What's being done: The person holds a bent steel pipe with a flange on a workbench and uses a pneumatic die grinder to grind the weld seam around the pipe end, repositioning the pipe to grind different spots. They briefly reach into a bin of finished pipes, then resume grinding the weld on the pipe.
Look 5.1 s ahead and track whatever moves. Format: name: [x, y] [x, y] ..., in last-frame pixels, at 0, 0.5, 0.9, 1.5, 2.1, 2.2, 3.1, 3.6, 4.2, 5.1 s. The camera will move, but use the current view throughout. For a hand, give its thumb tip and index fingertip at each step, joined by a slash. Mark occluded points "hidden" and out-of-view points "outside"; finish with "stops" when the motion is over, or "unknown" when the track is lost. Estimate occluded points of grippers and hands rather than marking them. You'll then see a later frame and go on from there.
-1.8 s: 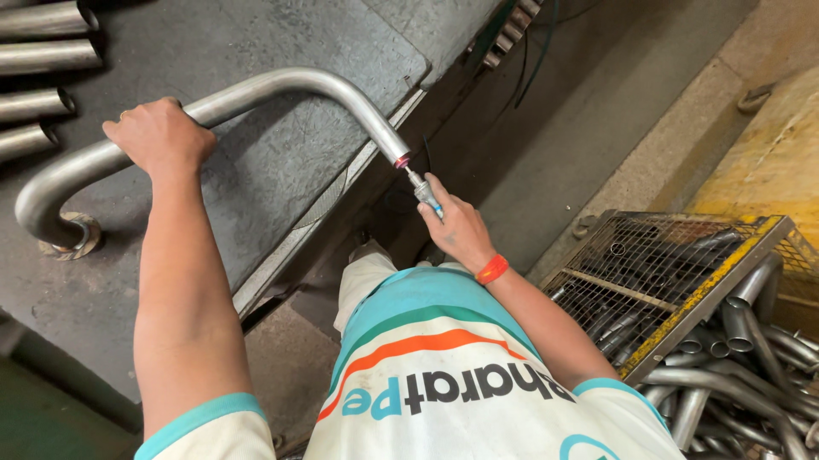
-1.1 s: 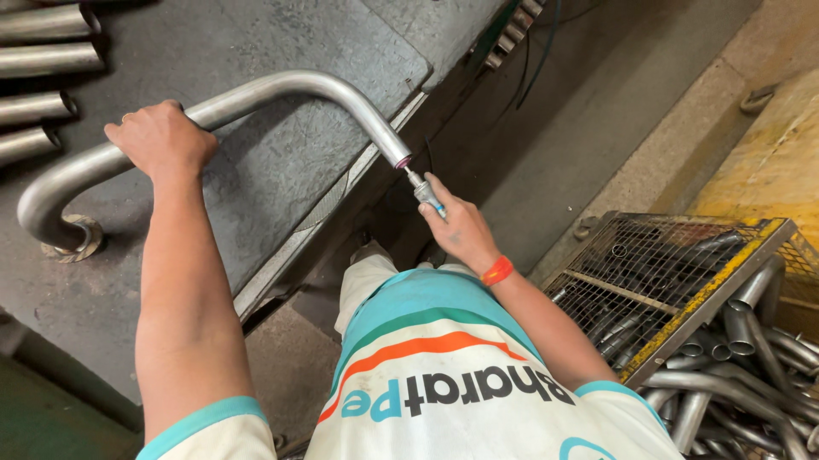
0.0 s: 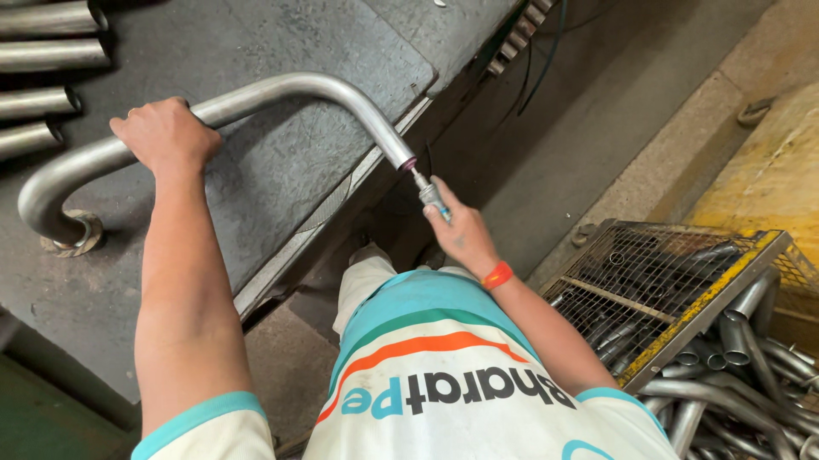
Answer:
pneumatic die grinder with pink stone: [433, 198] [430, 200] [431, 201] [434, 198] [429, 214] [425, 217] [425, 208] [442, 190] [437, 191] [431, 197]
right hand: [430, 208]/[437, 177] [428, 207]/[435, 175] [426, 213]/[432, 181] [430, 208]/[437, 174] [424, 227]/[429, 187] [421, 230]/[422, 190] [420, 212]/[425, 181] [438, 200]/[447, 169] [434, 202]/[441, 169] [428, 205]/[434, 176]

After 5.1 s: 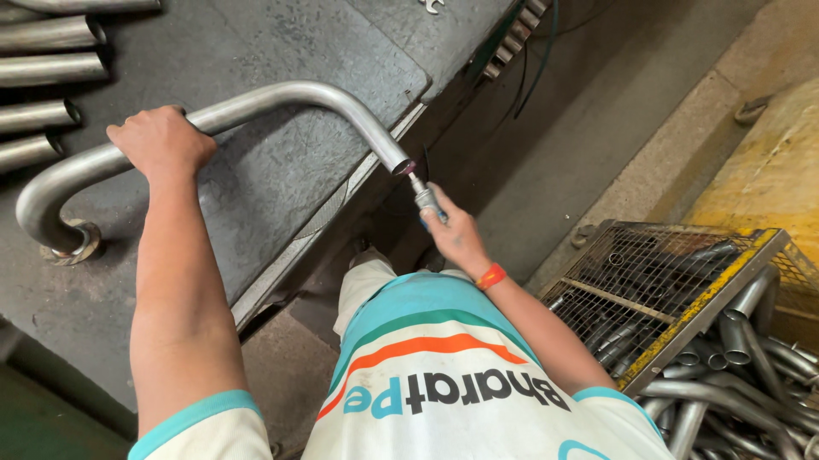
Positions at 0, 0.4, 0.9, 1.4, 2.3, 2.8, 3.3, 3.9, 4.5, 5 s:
bent steel pipe with flange: [224, 115] [223, 117] [215, 129] [252, 113] [309, 161] [526, 243] [788, 427] [813, 384] hidden hidden
pneumatic die grinder with pink stone: [427, 202] [429, 202] [468, 160] [352, 10] [320, 24] stops
left hand: [189, 141]/[181, 131] [187, 145]/[184, 133] [209, 145]/[192, 136] [237, 114]/[234, 112] [276, 170]/[271, 157] [518, 224]/[557, 213] [627, 316]/[661, 306] [382, 225]/[377, 206] [366, 247]/[360, 235] [368, 242]/[360, 224]
right hand: [424, 210]/[431, 181] [427, 213]/[431, 179] [463, 170]/[476, 154] [380, 30]/outside [425, 207]/[441, 199] [505, 363]/[512, 361] [661, 441]/outside [746, 350]/[785, 363] [725, 348]/[774, 362] [750, 339]/[812, 370]

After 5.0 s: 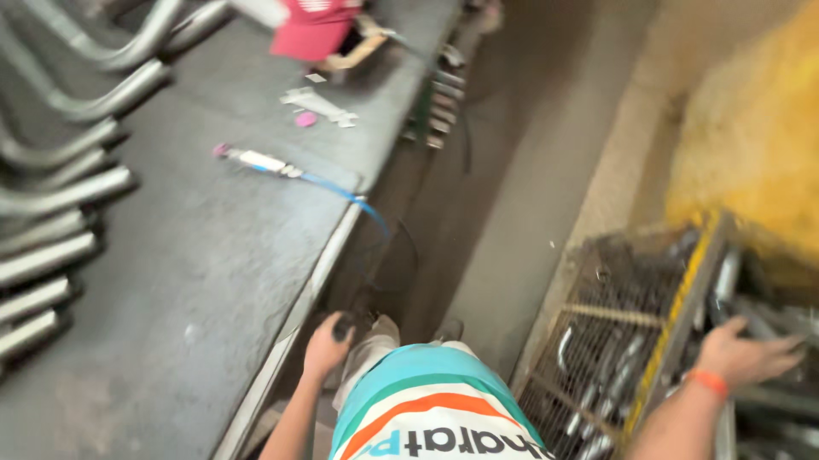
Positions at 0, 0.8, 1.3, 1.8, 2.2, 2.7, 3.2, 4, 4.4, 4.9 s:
pneumatic die grinder with pink stone: [260, 161] [260, 161] [269, 160] [270, 161] [271, 161] [268, 163] [302, 194] [400, 267] [390, 279] [386, 276]
bent steel pipe with flange: [32, 204] [32, 204] [32, 204] outside outside [137, 319] [135, 303] [171, 274] [171, 267] [178, 264]
left hand: [354, 326]/[344, 311] [200, 283]/[189, 278] outside outside outside [81, 411]/[51, 398] [147, 319]/[106, 308] [146, 286]/[151, 285] stops
right hand: [740, 322]/[812, 336] [310, 179]/[309, 134] [316, 174]/[308, 143] [316, 178]/[307, 145] [315, 175]/[307, 143] [304, 180]/[297, 135] [327, 210]/[327, 184] [409, 269]/[406, 264] [388, 293]/[400, 265] [384, 292]/[405, 253]

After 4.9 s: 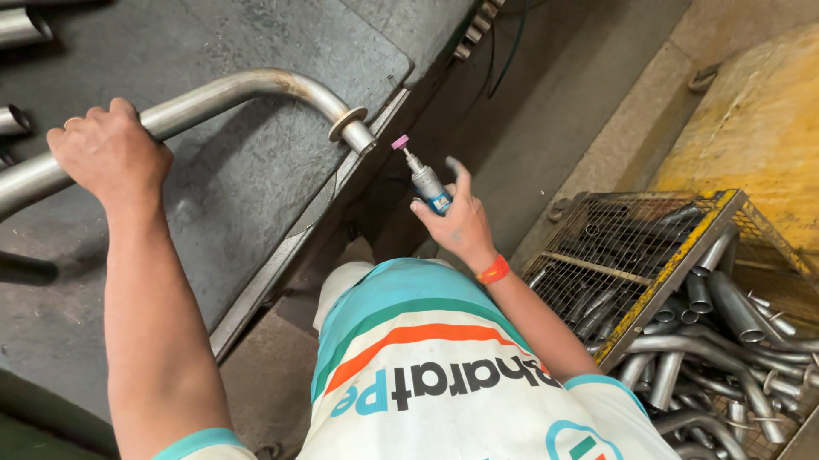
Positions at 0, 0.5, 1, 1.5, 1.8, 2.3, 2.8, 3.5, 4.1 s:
pneumatic die grinder with pink stone: [431, 188] [426, 188] [418, 191] [400, 185] stops
right hand: [415, 205]/[445, 167] [408, 203]/[432, 174] [414, 205]/[422, 163] [400, 202]/[399, 161] [399, 197]/[398, 157] [393, 197]/[393, 159] stops

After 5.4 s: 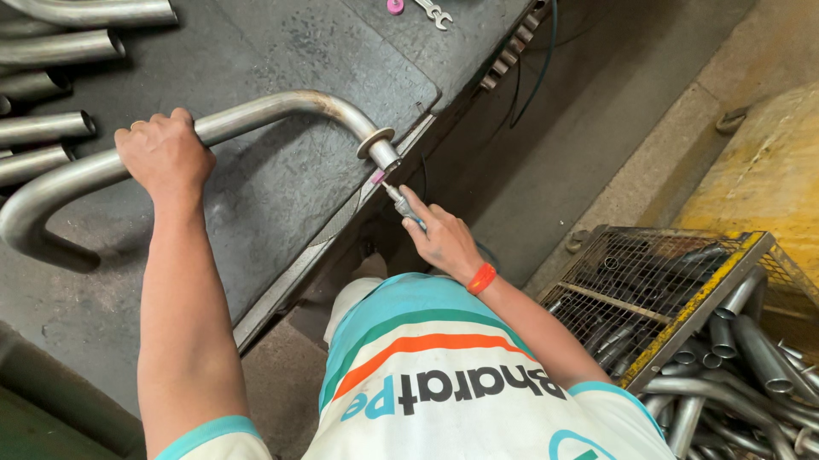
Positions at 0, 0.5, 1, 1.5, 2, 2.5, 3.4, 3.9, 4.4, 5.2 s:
pneumatic die grinder with pink stone: [407, 208] [426, 194] [415, 201] [407, 210] [420, 197] [421, 200] [404, 182] stops
right hand: [407, 223]/[404, 186] [423, 204]/[428, 175] [413, 212]/[416, 176] [405, 218]/[405, 185] [417, 205]/[422, 177] [417, 208]/[421, 173] [398, 187]/[404, 178] [401, 186]/[401, 175] [400, 184]/[399, 179] [397, 181]/[403, 168]

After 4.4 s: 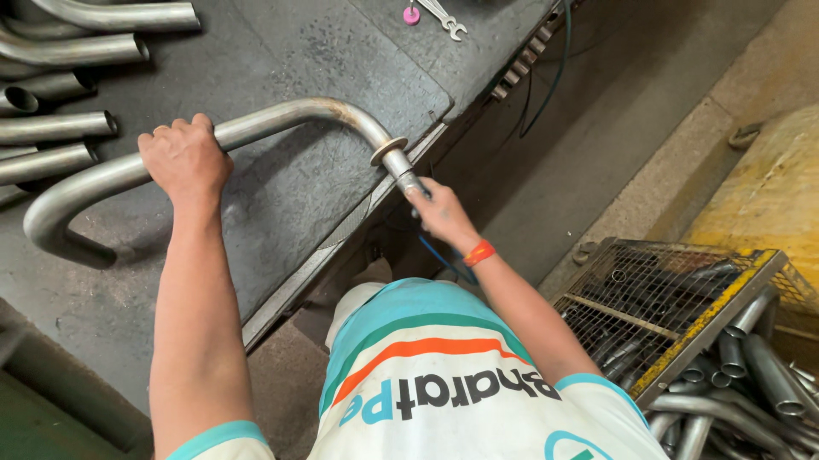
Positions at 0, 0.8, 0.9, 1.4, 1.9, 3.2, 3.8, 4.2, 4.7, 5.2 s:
pneumatic die grinder with pink stone: [413, 187] [414, 184] [414, 185] [422, 202] [418, 189] [421, 199] [428, 209] [418, 196] stops
left hand: [198, 146]/[202, 146] [198, 147]/[202, 146] [199, 147]/[201, 147] [201, 147]/[205, 147] [200, 146]/[205, 147] [200, 150]/[207, 151] [197, 156]/[204, 154] [194, 161]/[203, 158] stops
right hand: [410, 191]/[409, 186] [407, 188]/[414, 175] [408, 196]/[426, 168] [420, 187]/[411, 190] [411, 195]/[425, 167] [419, 191]/[417, 179] [432, 193]/[420, 201] [417, 208]/[430, 178] [415, 208]/[423, 178] [417, 204]/[423, 176]

